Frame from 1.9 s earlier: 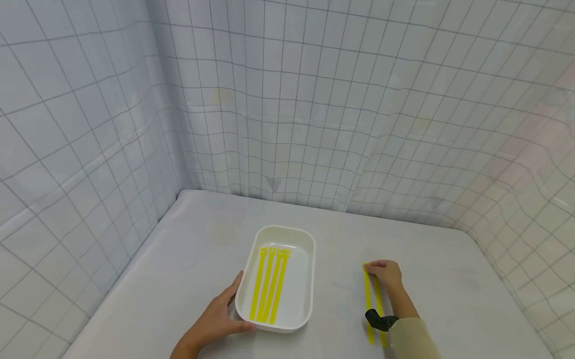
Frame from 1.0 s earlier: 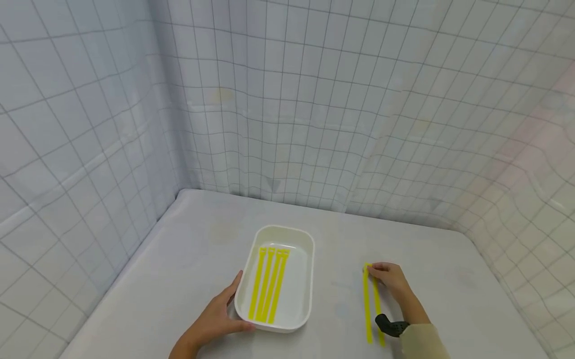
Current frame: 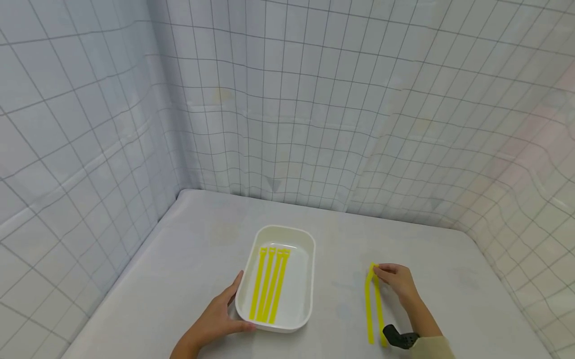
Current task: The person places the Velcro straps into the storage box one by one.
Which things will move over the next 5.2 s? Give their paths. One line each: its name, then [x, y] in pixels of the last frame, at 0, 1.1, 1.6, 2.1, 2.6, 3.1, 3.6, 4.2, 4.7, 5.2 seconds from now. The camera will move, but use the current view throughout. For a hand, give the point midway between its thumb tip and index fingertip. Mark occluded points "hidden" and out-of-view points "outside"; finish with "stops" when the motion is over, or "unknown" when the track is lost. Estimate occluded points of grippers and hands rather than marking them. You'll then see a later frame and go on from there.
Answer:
yellow Velcro strap: [368, 302] [369, 300] [375, 301] [377, 303] [389, 296] [360, 261] [313, 272] [301, 286] [298, 284] [288, 283]
right hand: [366, 268] [373, 267] [381, 270] [386, 272] [394, 266] [371, 235] [318, 242] [303, 254] [296, 248] [291, 246]

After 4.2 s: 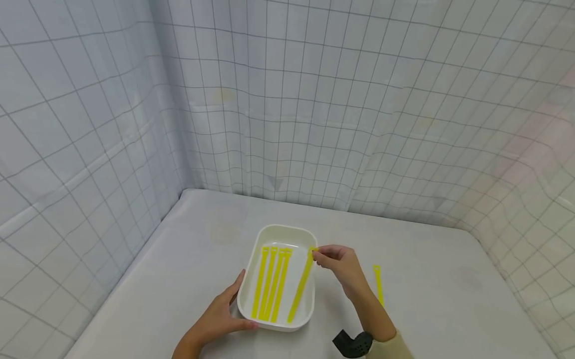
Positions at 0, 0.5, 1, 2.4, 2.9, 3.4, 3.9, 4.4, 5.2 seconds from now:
yellow Velcro strap: [302, 284] [299, 283] [290, 281] stops
right hand: [304, 253] [298, 247] [293, 245] [293, 245] [306, 247] [336, 256] [358, 258] [374, 258] [370, 264]

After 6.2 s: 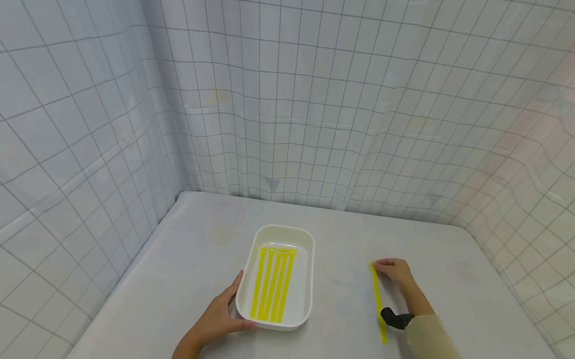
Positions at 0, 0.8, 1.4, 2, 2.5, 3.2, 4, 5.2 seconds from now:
yellow Velcro strap: [378, 301] [380, 299] [381, 300] [385, 303] [390, 304] [396, 306] [403, 318] [329, 271]
right hand: [365, 265] [372, 260] [376, 265] [389, 272] [394, 273] [402, 275] [410, 282] [336, 238]

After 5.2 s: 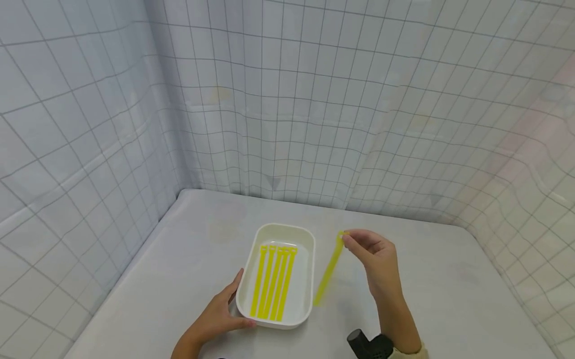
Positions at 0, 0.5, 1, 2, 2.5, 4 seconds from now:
yellow Velcro strap: [330, 269] [312, 273] [307, 281] [299, 282] stops
right hand: [337, 237] [315, 243] [308, 249] [300, 244] [298, 242] [343, 229]

